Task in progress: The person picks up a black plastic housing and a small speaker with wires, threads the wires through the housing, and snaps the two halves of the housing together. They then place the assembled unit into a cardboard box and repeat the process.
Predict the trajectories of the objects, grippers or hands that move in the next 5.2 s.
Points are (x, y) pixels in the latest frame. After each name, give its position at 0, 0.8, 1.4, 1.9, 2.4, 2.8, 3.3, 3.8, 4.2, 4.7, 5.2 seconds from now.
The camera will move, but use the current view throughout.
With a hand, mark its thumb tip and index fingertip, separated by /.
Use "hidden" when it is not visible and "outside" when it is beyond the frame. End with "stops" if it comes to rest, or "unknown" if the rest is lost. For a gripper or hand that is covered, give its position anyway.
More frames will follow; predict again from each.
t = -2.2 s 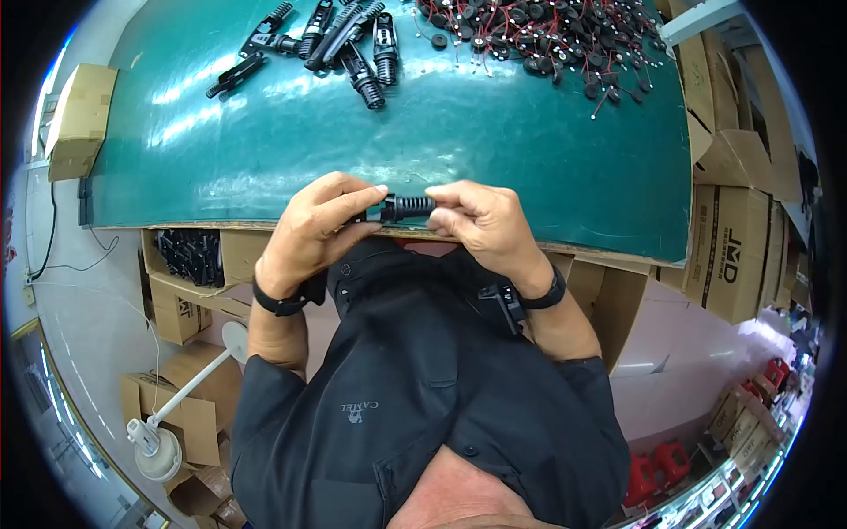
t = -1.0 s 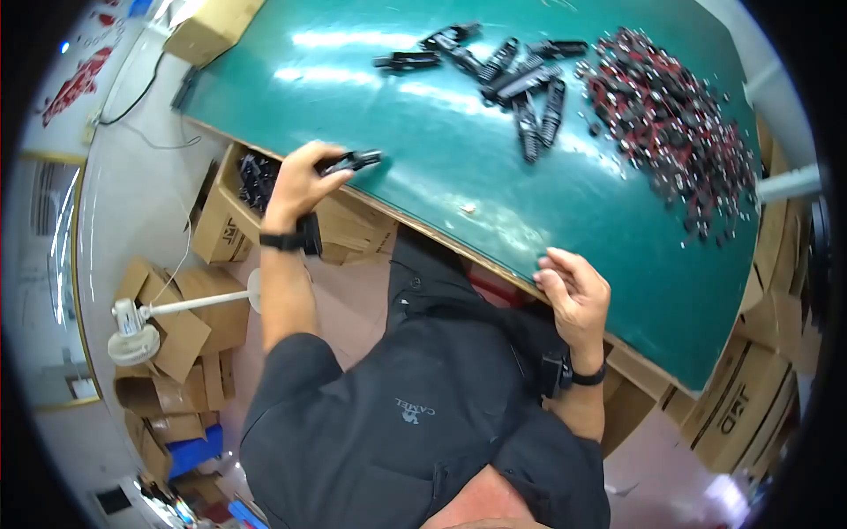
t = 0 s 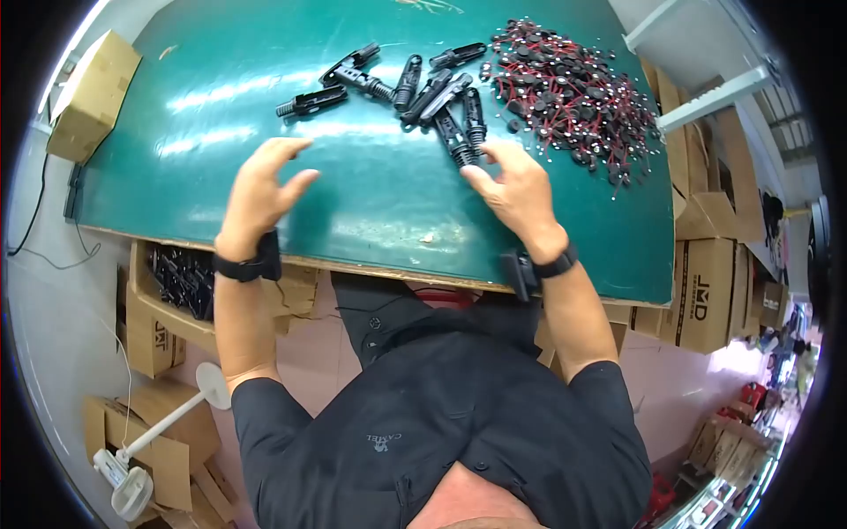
black plastic housing: (474, 118) (443, 207) (441, 206) (437, 205) (424, 213) (428, 220) (422, 229) (422, 232) stops
small round black speaker with wires: hidden (615, 173) (612, 222) (560, 222) (536, 238) (530, 257) (528, 275) (523, 277) hidden hidden hidden
left hand: (308, 170)/(303, 135) (443, 222)/(460, 191) (439, 224)/(457, 191) (446, 224)/(452, 194) (442, 231)/(439, 201) (451, 235)/(447, 205) (456, 239)/(447, 210) (454, 237)/(446, 212) (452, 239)/(444, 214) stops
right hand: (471, 167)/(482, 144) (610, 175)/(619, 173) (605, 217)/(607, 210) (552, 227)/(557, 213) (523, 245)/(538, 226) (516, 262)/(534, 242) (516, 281)/(536, 261) (513, 281)/(533, 262) (511, 286)/(529, 264) stops

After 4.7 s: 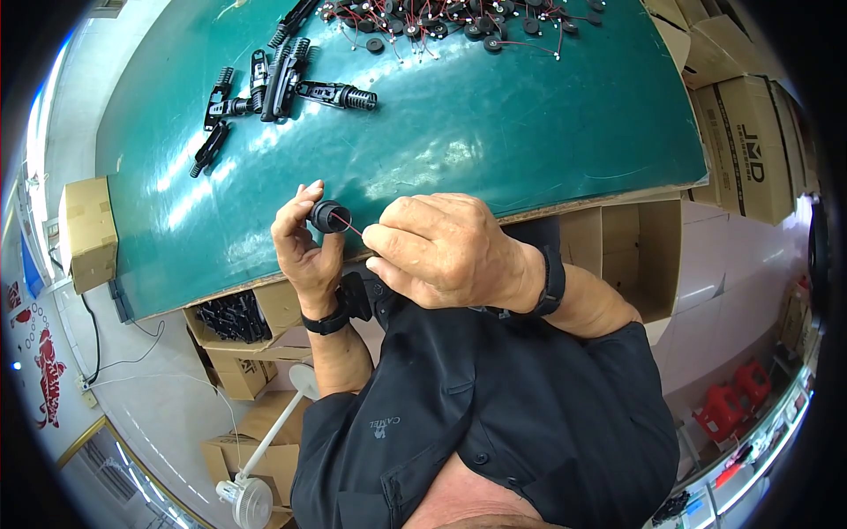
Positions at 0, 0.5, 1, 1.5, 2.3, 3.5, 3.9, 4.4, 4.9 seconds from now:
black plastic housing: (328, 217) (335, 218) (351, 214) (361, 223) (370, 227) (369, 235) (314, 230) (283, 201) (236, 271)
small round black speaker with wires: hidden hidden (390, 208) (398, 200) (410, 206) (408, 217) hidden hidden hidden
left hand: (341, 215)/(309, 204) (346, 217)/(314, 205) (346, 226)/(324, 201) (361, 246)/(341, 211) (370, 253)/(355, 215) (368, 259)/(359, 220) (324, 255)/(309, 219) (279, 215)/(274, 194) (241, 277)/(224, 268)
right hand: (384, 259)/(376, 240) (383, 255)/(375, 238) (381, 225)/(379, 198) (394, 212)/(390, 195) (410, 220)/(398, 196) (416, 221)/(400, 204) (408, 214)/(396, 189) (415, 209)/(407, 185) (422, 201)/(409, 187)

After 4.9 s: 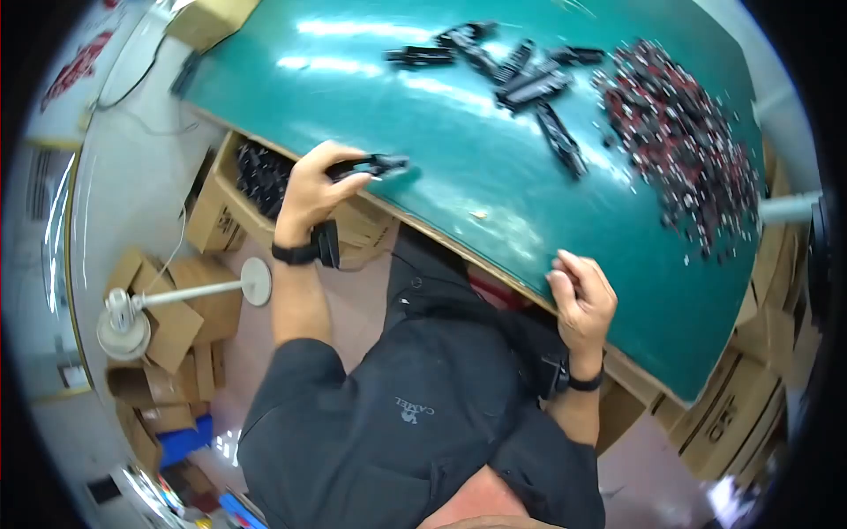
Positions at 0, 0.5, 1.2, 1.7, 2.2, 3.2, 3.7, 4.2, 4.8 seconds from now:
black plastic housing: (367, 167) (242, 161) hidden hidden hidden hidden hidden hidden hidden
black plastic housing: (561, 140) (561, 140) (561, 140) (561, 140) (561, 140) (532, 185) (533, 184) (535, 180) (525, 184)
small round black speaker with wires: hidden hidden hidden hidden hidden (655, 220) (601, 251) (616, 255) (624, 265)
left hand: (365, 175)/(359, 154) (252, 168)/(245, 171) (307, 138)/(295, 133) (309, 158)/(310, 146) (247, 149)/(245, 151) (517, 201)/(547, 173) (513, 202)/(541, 173) (515, 202)/(549, 170) (510, 202)/(528, 176)
right hand: (558, 271)/(560, 254) (547, 259)/(551, 245) (545, 240)/(550, 239) (538, 234)/(539, 230) (582, 185)/(596, 174) (650, 223)/(658, 223) (601, 253)/(603, 248) (606, 258)/(617, 249) (614, 264)/(628, 255)

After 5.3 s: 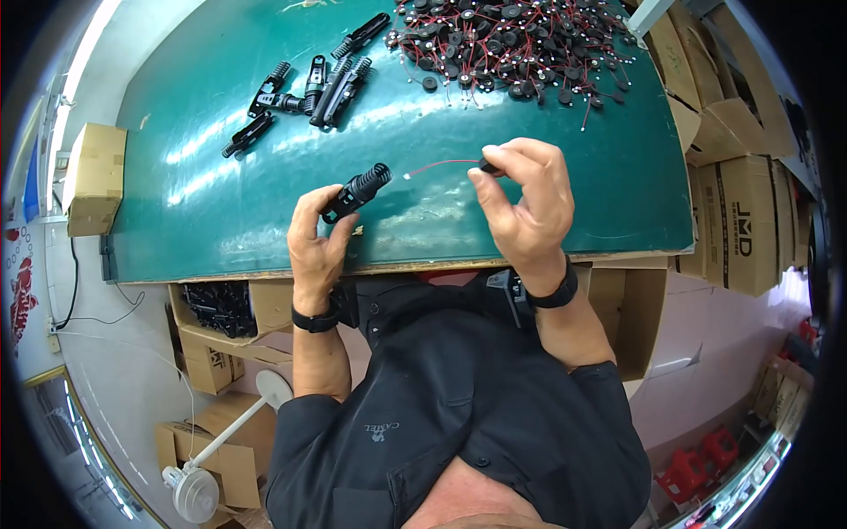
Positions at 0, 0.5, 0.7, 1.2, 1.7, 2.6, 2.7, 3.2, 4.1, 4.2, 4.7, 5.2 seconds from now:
black plastic housing: (355, 193) (348, 218) (348, 225) (350, 227) (370, 220) (393, 215) (395, 215) (376, 216) (301, 207) (235, 255) (186, 295) hidden
small round black speaker with wires: (491, 164) hidden hidden hidden (415, 208) (425, 203) (426, 203) (422, 205) hidden hidden hidden hidden
left hand: (351, 216)/(337, 189) (360, 226)/(335, 205) (362, 228)/(335, 209) (366, 229)/(339, 209) (362, 232)/(346, 206) (371, 231)/(362, 206) (373, 232)/(364, 206) (357, 239)/(354, 205) (290, 226)/(282, 201) (233, 269)/(221, 256) (194, 287)/(186, 295) (236, 157)/(232, 136)
right hand: (475, 170)/(488, 151) (421, 231)/(419, 226) (412, 243)/(406, 236) (409, 242)/(400, 232) (412, 217)/(408, 194) (425, 217)/(417, 196) (428, 216)/(421, 195) (427, 221)/(421, 196) (437, 221)/(432, 201) (438, 218)/(433, 201) (399, 220)/(394, 205) (362, 221)/(356, 204)

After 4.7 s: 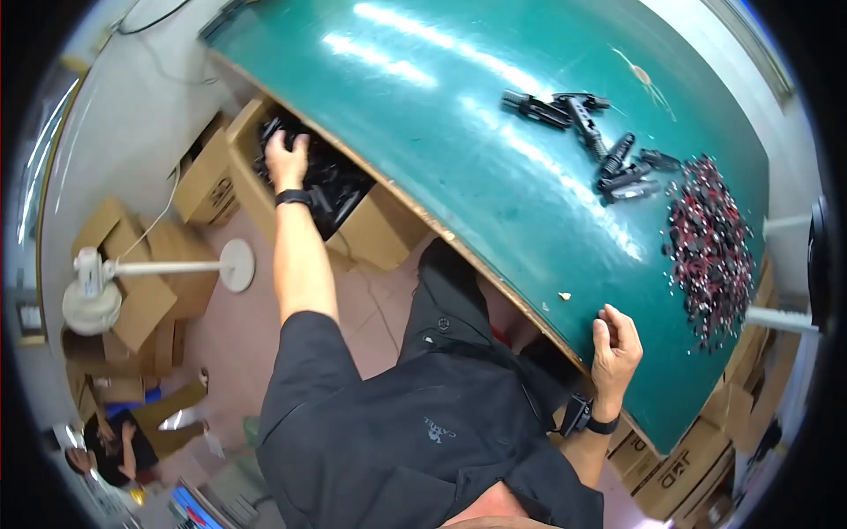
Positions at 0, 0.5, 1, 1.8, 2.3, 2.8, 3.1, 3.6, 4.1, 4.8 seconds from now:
black plastic housing: (537, 110) (544, 114) (520, 193) (573, 235) (563, 233) (563, 233) (563, 233) (563, 233) (565, 235) (556, 260)
small round black speaker with wires: hidden hidden hidden (647, 290) (667, 311) (643, 325) (643, 331) (630, 326) (639, 330) (668, 345)
left hand: (301, 137)/(282, 133) (517, 113)/(532, 95) (515, 179)/(542, 181) (569, 253)/(594, 245) (603, 314)/(632, 287) (621, 316)/(617, 317) (617, 308)/(612, 314) (609, 290)/(619, 280) (554, 242)/(571, 216) (554, 277)/(573, 253)
right hand: (600, 321)/(606, 309) (592, 304)/(601, 291) (674, 287)/(683, 284) (655, 306)/(662, 308) (661, 314)/(666, 299) (636, 336)/(648, 313) (639, 338)/(647, 319) (628, 344)/(637, 322) (633, 335)/(641, 318) (659, 344)/(680, 337)

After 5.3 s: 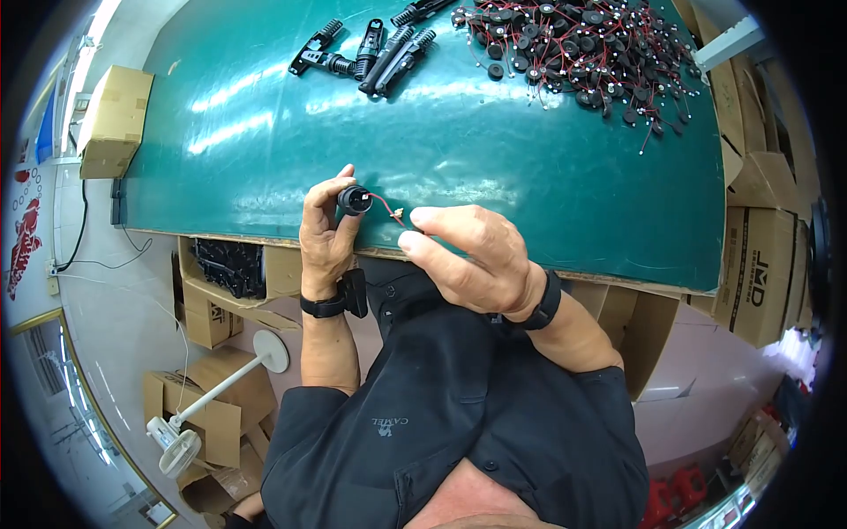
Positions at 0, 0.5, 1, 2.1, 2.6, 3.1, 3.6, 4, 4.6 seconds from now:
black plastic housing: (353, 200) (363, 202) (372, 204) (404, 206) (402, 211) (358, 176) (387, 159) (355, 173) hidden
right hand: (422, 243)/(409, 238) (410, 241)/(390, 236) (414, 222)/(400, 205) (441, 213)/(440, 192) (441, 219)/(438, 197) (458, 215)/(462, 185) (465, 227)/(471, 196) (468, 221)/(465, 196) (454, 208)/(451, 191)

